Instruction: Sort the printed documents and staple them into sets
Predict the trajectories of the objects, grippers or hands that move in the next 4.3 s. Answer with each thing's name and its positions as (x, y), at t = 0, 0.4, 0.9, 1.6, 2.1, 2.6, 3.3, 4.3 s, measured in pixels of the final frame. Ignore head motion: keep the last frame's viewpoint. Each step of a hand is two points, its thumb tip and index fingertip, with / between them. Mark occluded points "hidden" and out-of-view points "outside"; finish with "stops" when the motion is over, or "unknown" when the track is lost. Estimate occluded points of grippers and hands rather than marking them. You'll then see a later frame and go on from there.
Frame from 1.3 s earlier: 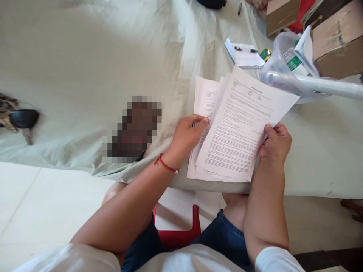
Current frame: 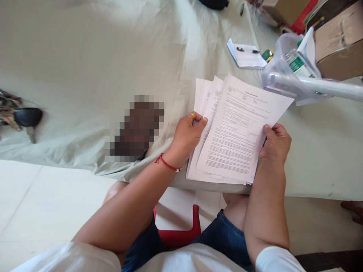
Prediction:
stack of printed documents: (237, 131) (239, 128) (237, 129) (230, 130) (234, 132) (225, 132) (235, 132) (224, 132)
left hand: (205, 118)/(202, 124) (204, 124)/(201, 123) (204, 120)/(206, 124) (206, 120)/(200, 125) (202, 123)/(201, 123) (204, 125)/(201, 124) (209, 116)/(203, 126) (203, 124)/(200, 126)
right hand: (264, 123)/(268, 126) (269, 123)/(272, 126) (266, 121)/(268, 126) (259, 125)/(264, 124) (276, 124)/(279, 129) (274, 124)/(275, 127) (265, 120)/(266, 125) (251, 123)/(254, 122)

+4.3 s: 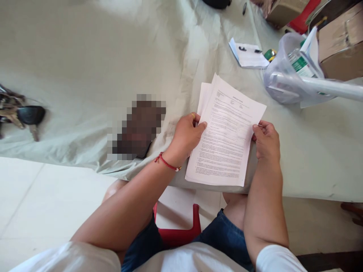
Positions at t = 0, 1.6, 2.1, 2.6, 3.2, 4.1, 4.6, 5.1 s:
stack of printed documents: (226, 132) (294, 95) (299, 125) (285, 103) (232, 150) (230, 177) (230, 180) (232, 174)
left hand: (204, 124)/(202, 126) (234, 134)/(222, 119) (218, 144)/(222, 133) (224, 149)/(218, 146) (201, 125)/(199, 134) (201, 136)/(202, 143) (201, 139)/(199, 138) (203, 139)/(206, 144)
right hand: (252, 124)/(256, 122) (272, 142)/(292, 120) (251, 144)/(259, 124) (266, 133)/(268, 117) (245, 147)/(240, 147) (247, 141)/(245, 144) (245, 144)/(245, 146) (252, 140)/(251, 141)

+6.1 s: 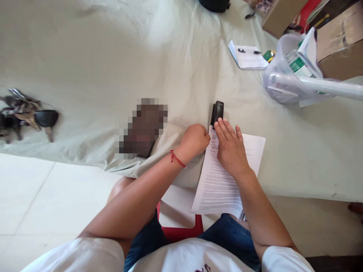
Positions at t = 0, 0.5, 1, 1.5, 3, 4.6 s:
stack of printed documents: (227, 172) (227, 171) (227, 173) (226, 175) (228, 164) (234, 138)
left hand: (204, 137)/(207, 145) (205, 137)/(207, 144) (206, 137)/(207, 143) (206, 137)/(208, 141) (212, 132)/(211, 136) (206, 119)/(204, 126)
right hand: (224, 141)/(211, 122) (224, 141)/(210, 122) (224, 140)/(210, 123) (224, 140)/(210, 122) (286, 128)/(264, 130) (260, 130)/(265, 133)

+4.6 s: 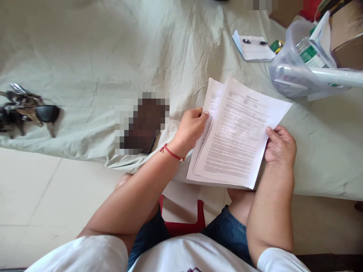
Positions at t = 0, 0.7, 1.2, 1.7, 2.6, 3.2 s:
left hand: (209, 114)/(206, 121) (220, 114)/(211, 115) (207, 110)/(202, 121) (206, 117)/(203, 101) (212, 110)/(200, 117) (202, 114)/(206, 107)
right hand: (265, 126)/(271, 129) (263, 126)/(267, 130) (262, 128)/(265, 131) (273, 128)/(275, 128) (263, 127)/(267, 127) (270, 125)/(274, 125)

